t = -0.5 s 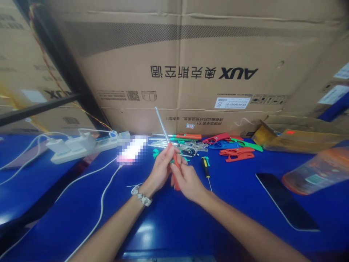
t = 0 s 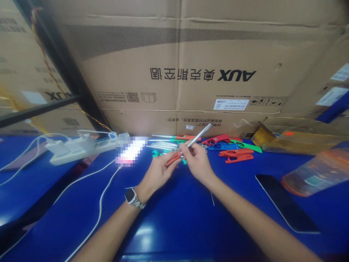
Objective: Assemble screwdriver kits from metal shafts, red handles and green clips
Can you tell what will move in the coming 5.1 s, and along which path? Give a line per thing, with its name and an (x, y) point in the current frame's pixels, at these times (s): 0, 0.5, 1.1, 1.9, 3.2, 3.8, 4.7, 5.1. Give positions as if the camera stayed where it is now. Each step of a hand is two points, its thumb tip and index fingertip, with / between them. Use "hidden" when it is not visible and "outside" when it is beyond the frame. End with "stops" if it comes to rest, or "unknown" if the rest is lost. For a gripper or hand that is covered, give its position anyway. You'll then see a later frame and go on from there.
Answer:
red handle with metal shaft: (181, 153) (182, 156) (182, 157) (181, 158) (168, 147) (165, 148) (167, 146) (168, 150)
left hand: (182, 161)/(184, 158) (181, 163)/(183, 161) (180, 165)/(181, 164) (180, 165)/(183, 164) (169, 138)/(173, 145) (167, 135)/(168, 146) (169, 137)/(175, 147) (169, 140)/(172, 149)
right hand: (181, 145)/(182, 150) (185, 148)/(185, 154) (182, 150)/(185, 156) (181, 153)/(183, 157) (171, 165)/(174, 168) (176, 165)/(178, 156) (173, 165)/(177, 171) (178, 168)/(178, 169)

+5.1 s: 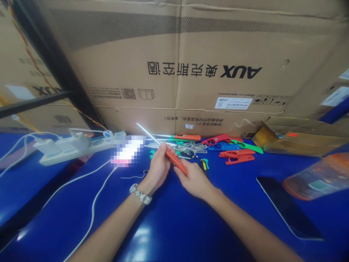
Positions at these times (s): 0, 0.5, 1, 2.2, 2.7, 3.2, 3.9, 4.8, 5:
red handle with metal shaft: (166, 151) (169, 149) (167, 149) (183, 159) (183, 161) stops
left hand: (167, 140)/(170, 149) (178, 147)/(179, 149) (177, 146)/(178, 154) (186, 167)/(188, 167) (185, 169)/(183, 173) (187, 170)/(186, 173) (188, 170)/(183, 176) (184, 170)/(181, 174) (184, 170)/(181, 175)
right hand: (177, 169)/(176, 170) (180, 170)/(176, 162) (175, 171)/(175, 155) (187, 149)/(187, 157) (184, 157)/(188, 162) (185, 159)/(188, 163) (187, 156)/(189, 161) (183, 154)/(189, 163) (183, 152)/(191, 165)

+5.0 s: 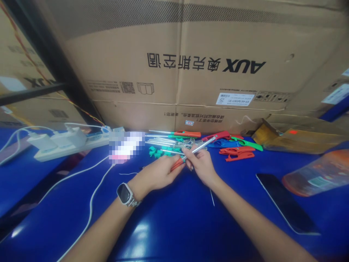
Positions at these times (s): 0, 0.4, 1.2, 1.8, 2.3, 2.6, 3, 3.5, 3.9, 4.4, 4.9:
red handle with metal shaft: (183, 159) (184, 160) (185, 158) (168, 147) (169, 144) (168, 146) (167, 144) (169, 144) (181, 153) stops
left hand: (184, 167)/(180, 171) (186, 167)/(179, 171) (187, 165)/(182, 168) (169, 136)/(174, 147) (171, 139)/(176, 145) (173, 140)/(177, 148) (174, 143)/(178, 147) (175, 145)/(171, 152) (183, 158)/(180, 164) (183, 158)/(180, 164) (179, 160)/(177, 164)
right hand: (183, 148)/(191, 161) (188, 146)/(192, 161) (191, 140)/(194, 159) (168, 162)/(166, 168) (175, 160)/(174, 164) (175, 163)/(171, 154) (173, 169)/(172, 148) (180, 157)/(177, 161) (181, 148)/(181, 153) (184, 145)/(186, 150) (186, 144)/(189, 150)

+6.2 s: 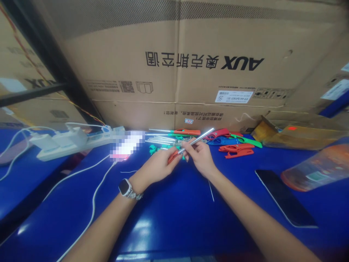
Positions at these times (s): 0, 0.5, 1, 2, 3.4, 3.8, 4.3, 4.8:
red handle with metal shaft: (178, 152) (178, 153) (178, 153) (168, 145) stops
left hand: (181, 157)/(179, 161) (179, 158)/(180, 160) (179, 157)/(176, 163) (173, 132)/(174, 149) (180, 146)/(180, 141) (180, 146)/(181, 144) stops
right hand: (180, 143)/(185, 150) (180, 144)/(183, 149) (178, 146)/(182, 151) (173, 154)/(171, 159) (179, 158)/(173, 147) (180, 158)/(175, 149) stops

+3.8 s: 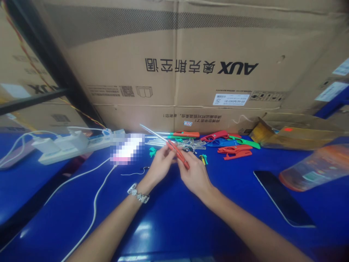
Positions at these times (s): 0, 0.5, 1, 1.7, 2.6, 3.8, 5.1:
left hand: (180, 149)/(180, 146) (181, 149)/(179, 147) (181, 150)/(179, 147) (173, 142)/(176, 148) (174, 143)/(178, 151) (181, 153)/(181, 143) (179, 152)/(180, 145)
right hand: (180, 160)/(175, 151) (178, 162)/(175, 154) (178, 162)/(175, 151) (176, 161)/(172, 151) (173, 158)/(168, 160) (178, 161)/(173, 148) (177, 163)/(171, 150)

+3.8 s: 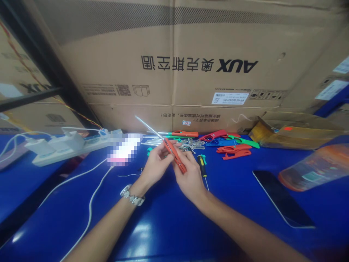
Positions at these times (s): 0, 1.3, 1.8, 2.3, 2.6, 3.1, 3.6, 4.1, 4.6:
red handle with metal shaft: (167, 143) (166, 144) (167, 144) (168, 146) (168, 146) (166, 145) (165, 143) (179, 152) (180, 154)
left hand: (179, 154)/(179, 143) (177, 152)/(178, 145) (168, 141)/(177, 145) (170, 141)/(174, 147) (175, 146)/(177, 151) (172, 142)/(175, 148) (169, 140)/(173, 145) (179, 159)/(182, 160) (180, 162)/(182, 163)
right hand: (176, 162)/(171, 148) (175, 163)/(169, 151) (175, 162)/(169, 150) (173, 161)/(168, 150) (173, 161)/(169, 154) (170, 160)/(169, 170) (168, 165)/(171, 177) (186, 150)/(184, 142) (183, 146)/(186, 152)

